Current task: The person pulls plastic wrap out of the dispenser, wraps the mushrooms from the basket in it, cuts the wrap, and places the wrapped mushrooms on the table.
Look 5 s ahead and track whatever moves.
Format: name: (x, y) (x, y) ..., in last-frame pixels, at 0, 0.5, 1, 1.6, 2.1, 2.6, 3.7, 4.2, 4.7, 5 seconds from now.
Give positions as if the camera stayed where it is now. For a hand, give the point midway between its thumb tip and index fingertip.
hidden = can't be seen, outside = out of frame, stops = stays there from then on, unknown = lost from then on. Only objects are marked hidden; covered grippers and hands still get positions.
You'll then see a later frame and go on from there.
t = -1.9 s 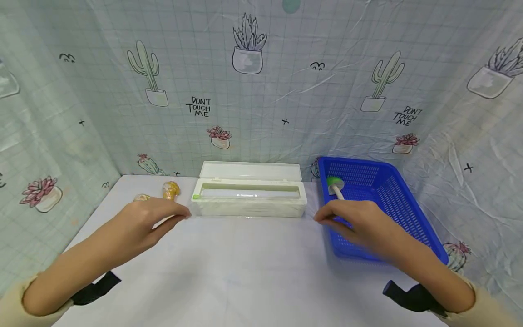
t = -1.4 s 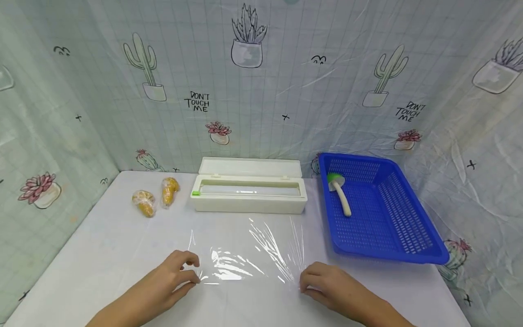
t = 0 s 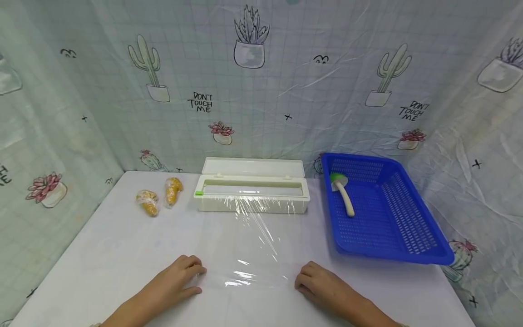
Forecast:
right hand: (296, 289) (299, 288) (318, 257) (348, 182) (351, 165) (347, 173) (339, 176) (338, 178) (343, 187) (343, 187)

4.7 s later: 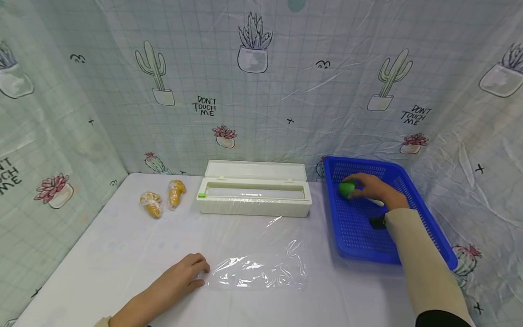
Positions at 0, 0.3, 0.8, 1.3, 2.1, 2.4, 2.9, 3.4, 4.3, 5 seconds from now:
green-capped mushroom with white stem: (354, 192) (353, 191) (356, 188) (360, 186) (364, 183) (365, 186) (358, 194) (343, 205) (305, 223) (285, 232)
right hand: (345, 190) (345, 190) (347, 187) (351, 188) (354, 184) (356, 186) (350, 198) (338, 211) (301, 234) (281, 244)

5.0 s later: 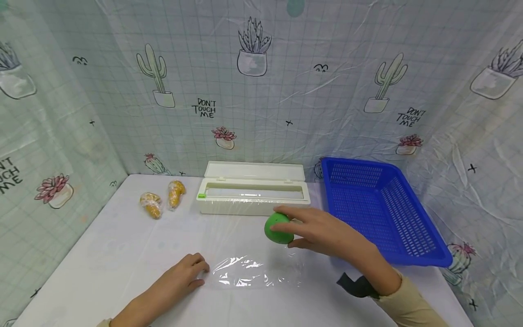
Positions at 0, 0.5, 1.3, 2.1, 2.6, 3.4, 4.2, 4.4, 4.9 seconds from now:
green-capped mushroom with white stem: (284, 230) (269, 237) (244, 248) (245, 249) (245, 249) (247, 246) (254, 239) (254, 237) (252, 234)
clear plastic wrap sheet: (253, 254) (251, 257) (252, 264) (252, 262) (252, 262) (255, 256) (257, 234) (258, 231) (255, 230)
left hand: (203, 280) (203, 280) (203, 279) (207, 272) (208, 273) (234, 237) (232, 221) stops
right hand: (280, 242) (262, 247) (235, 252) (234, 252) (234, 250) (241, 245) (281, 254) (279, 237) (272, 223)

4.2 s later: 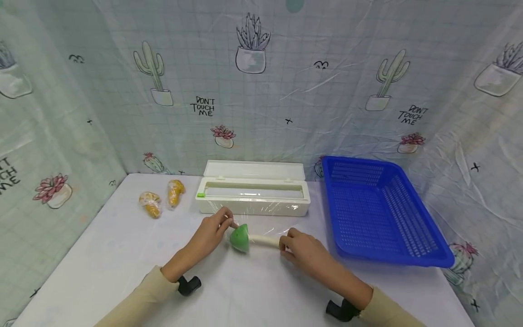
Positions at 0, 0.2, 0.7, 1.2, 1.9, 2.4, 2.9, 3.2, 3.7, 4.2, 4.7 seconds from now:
green-capped mushroom with white stem: (253, 239) (253, 237) (252, 234) (252, 231) (250, 233) (252, 228) (253, 223) (252, 220) (251, 221) (251, 206) (253, 191)
clear plastic wrap sheet: (257, 234) (258, 231) (255, 230) (255, 228) (255, 227) (255, 224) (256, 221) (256, 218) (255, 217) (255, 202) (256, 191)
left hand: (231, 221) (231, 219) (231, 220) (229, 220) (222, 218) (229, 224) (239, 225) (239, 223) (236, 224) (233, 204) (239, 193)
right hand: (281, 254) (279, 237) (271, 223) (271, 234) (271, 233) (273, 230) (272, 226) (275, 225) (272, 225) (272, 210) (275, 188)

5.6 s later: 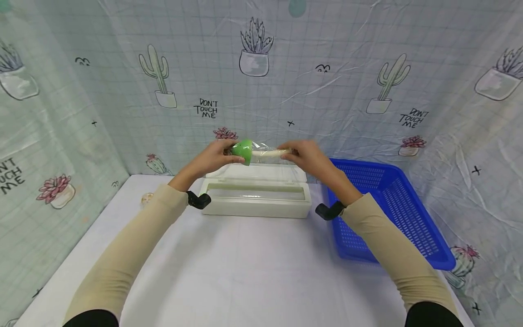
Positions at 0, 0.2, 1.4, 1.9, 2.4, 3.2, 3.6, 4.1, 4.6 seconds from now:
green-capped mushroom with white stem: (257, 153) (258, 148) (260, 128) (260, 130) (260, 147) (257, 203) (256, 239) (255, 246) (252, 253)
clear plastic wrap sheet: (259, 161) (260, 157) (262, 144) (263, 145) (262, 156) (260, 200) (260, 232) (260, 238) (256, 245)
left hand: (242, 152) (243, 148) (243, 132) (241, 135) (239, 149) (234, 204) (236, 240) (239, 243) (235, 256)
right hand: (278, 154) (278, 150) (284, 127) (286, 125) (286, 141) (286, 206) (284, 241) (282, 248) (277, 250)

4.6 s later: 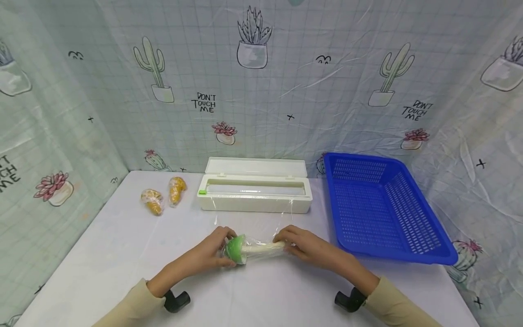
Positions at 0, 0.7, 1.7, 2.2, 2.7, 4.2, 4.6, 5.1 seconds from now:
green-capped mushroom with white stem: (252, 249) (254, 244) (253, 242) (246, 241) stops
clear plastic wrap sheet: (256, 241) (257, 237) (257, 234) (250, 235) stops
left hand: (234, 251) (229, 240) (236, 239) (236, 238) (206, 193) stops
right hand: (277, 246) (279, 242) (277, 243) (248, 239) (245, 240) (198, 191) stops

